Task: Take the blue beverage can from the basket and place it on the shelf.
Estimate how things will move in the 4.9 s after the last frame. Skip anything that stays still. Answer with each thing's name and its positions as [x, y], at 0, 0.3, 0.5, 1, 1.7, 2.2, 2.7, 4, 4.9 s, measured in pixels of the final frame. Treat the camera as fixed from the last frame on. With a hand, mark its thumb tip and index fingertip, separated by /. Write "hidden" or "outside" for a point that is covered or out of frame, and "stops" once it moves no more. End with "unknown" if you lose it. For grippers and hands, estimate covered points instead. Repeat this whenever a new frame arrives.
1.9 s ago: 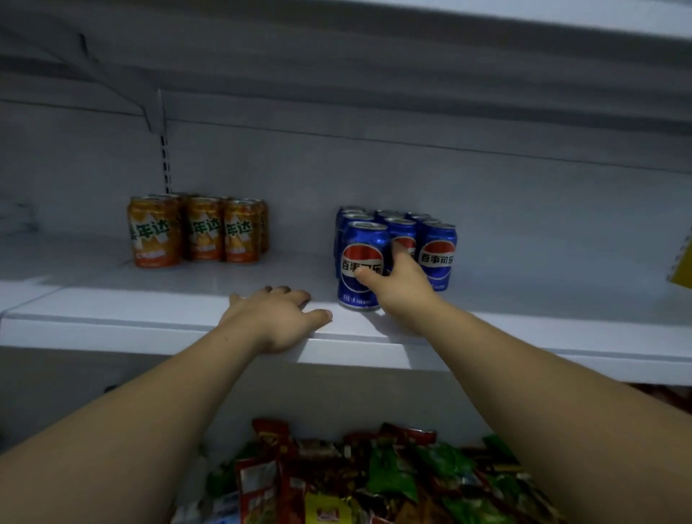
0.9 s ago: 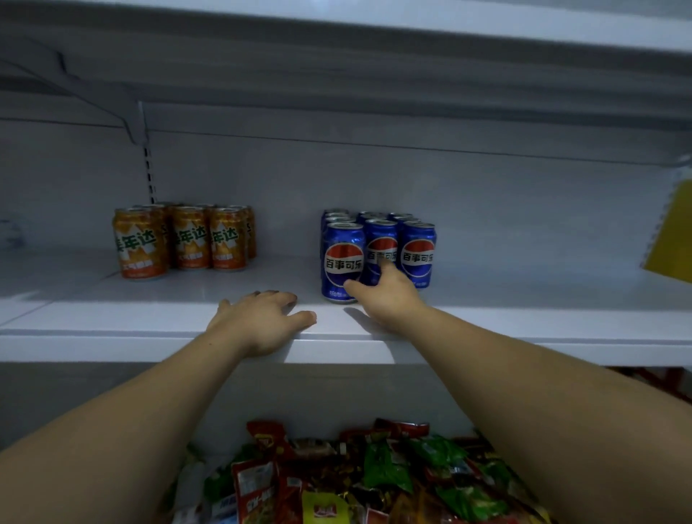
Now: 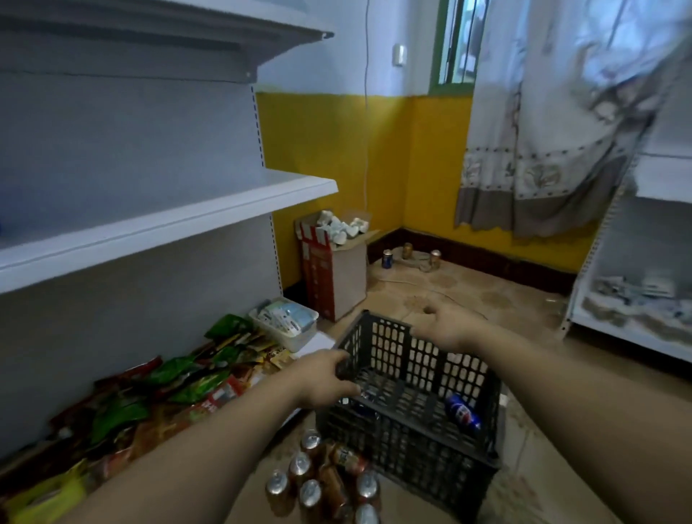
blue Pepsi can: hidden [367, 392] [367, 392] [359, 398] [344, 314] [50, 255] outside outside hidden
left hand: [364, 385]/[350, 352] [374, 381]/[369, 366] [370, 371]/[365, 360] [351, 389]/[356, 380] [347, 311]/[344, 319] [63, 265]/[40, 241] outside outside [352, 346]/[341, 316]
right hand: [407, 327]/[424, 308] [424, 349]/[441, 341] [410, 363]/[419, 358] [358, 412]/[373, 394] [337, 333]/[355, 312] [44, 310]/[74, 252] outside outside [399, 364]/[416, 344]

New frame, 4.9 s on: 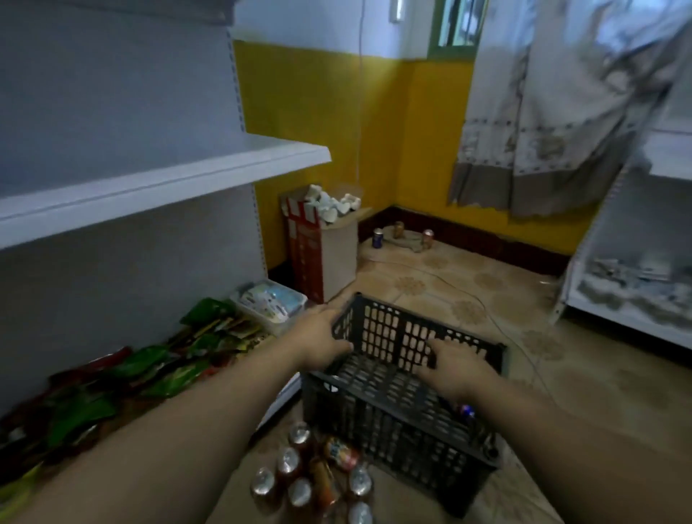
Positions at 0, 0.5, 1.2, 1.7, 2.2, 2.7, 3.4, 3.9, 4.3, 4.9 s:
blue Pepsi can: [466, 412] [466, 412] [422, 397] [325, 307] outside outside outside outside stops
left hand: [356, 344]/[341, 307] [403, 376]/[397, 358] [403, 395]/[400, 374] [332, 357]/[326, 310] outside outside outside outside outside [361, 408]/[348, 378]
right hand: [409, 364]/[426, 339] [441, 388]/[449, 377] [416, 394]/[432, 380] [315, 291]/[336, 254] outside outside outside outside [95, 253]/[150, 227] [383, 341]/[407, 322]

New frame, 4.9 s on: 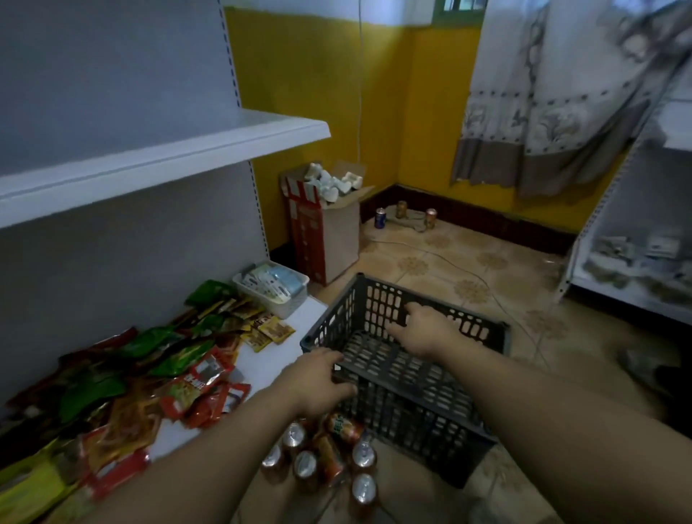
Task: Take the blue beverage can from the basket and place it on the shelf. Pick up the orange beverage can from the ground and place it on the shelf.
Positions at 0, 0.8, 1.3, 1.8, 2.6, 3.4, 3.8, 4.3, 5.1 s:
orange Mirinda can: hidden [332, 359] [360, 323] [306, 252] hidden outside hidden hidden hidden
left hand: [362, 387]/[349, 357] [337, 348]/[332, 336] [346, 348]/[338, 333] [318, 286]/[297, 253] outside outside unknown
right hand: [384, 320]/[408, 301] [328, 374]/[332, 351] [359, 317]/[368, 296] [317, 195]/[314, 207] outside outside unknown

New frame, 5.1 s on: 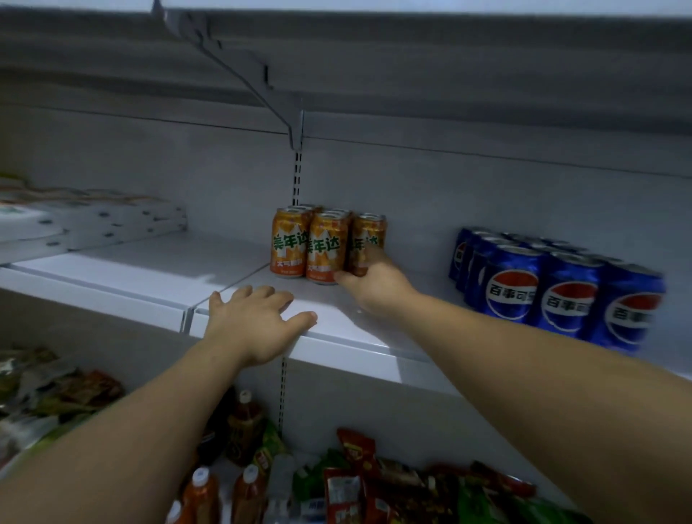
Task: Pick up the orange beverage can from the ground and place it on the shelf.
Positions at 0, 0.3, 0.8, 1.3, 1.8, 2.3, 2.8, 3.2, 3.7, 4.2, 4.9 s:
orange Mirinda can: outside outside outside outside outside outside outside hidden outside [438, 303] [369, 260]
left hand: [315, 308]/[294, 293] [430, 339]/[377, 308] unknown
right hand: [333, 268]/[353, 248] [518, 283]/[544, 249] unknown

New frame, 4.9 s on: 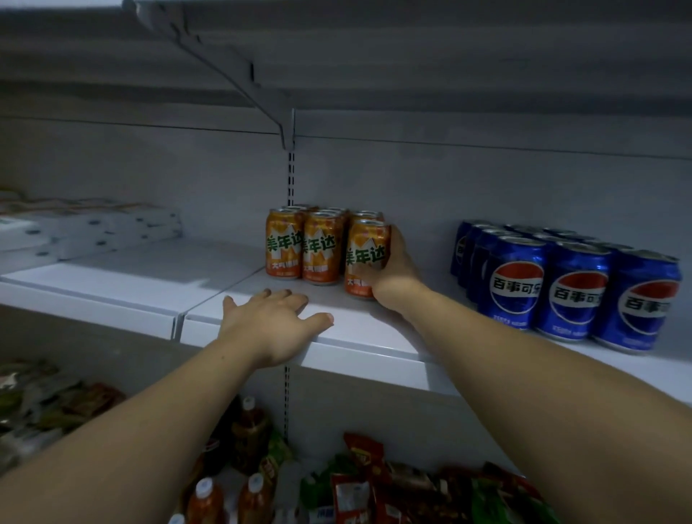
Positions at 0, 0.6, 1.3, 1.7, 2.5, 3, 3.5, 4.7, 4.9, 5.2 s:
orange Mirinda can: outside outside outside outside outside outside outside hidden hidden [685, 388]
left hand: [330, 309]/[309, 288] [329, 309]/[310, 290] [475, 392]/[428, 344] unknown
right hand: [351, 257]/[387, 218] [342, 270]/[363, 260] [523, 339]/[545, 298] outside unknown

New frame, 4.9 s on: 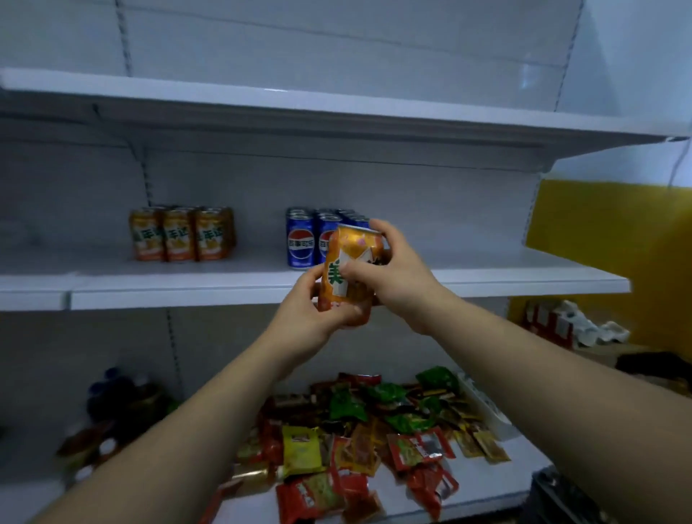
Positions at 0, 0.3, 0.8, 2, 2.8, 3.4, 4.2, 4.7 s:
orange Mirinda can: [349, 274] [256, 250] [196, 249] [123, 241] [114, 238] hidden hidden hidden
left hand: [363, 307]/[341, 265] [252, 283]/[239, 255] [130, 278]/[117, 283] [129, 279]/[115, 272] [274, 301]/[258, 275] [482, 446]/[459, 406] outside outside
right hand: [338, 266]/[366, 217] [250, 243]/[280, 204] [192, 246]/[217, 212] [126, 251]/[148, 209] [276, 248]/[297, 220] [492, 366]/[512, 337] outside outside

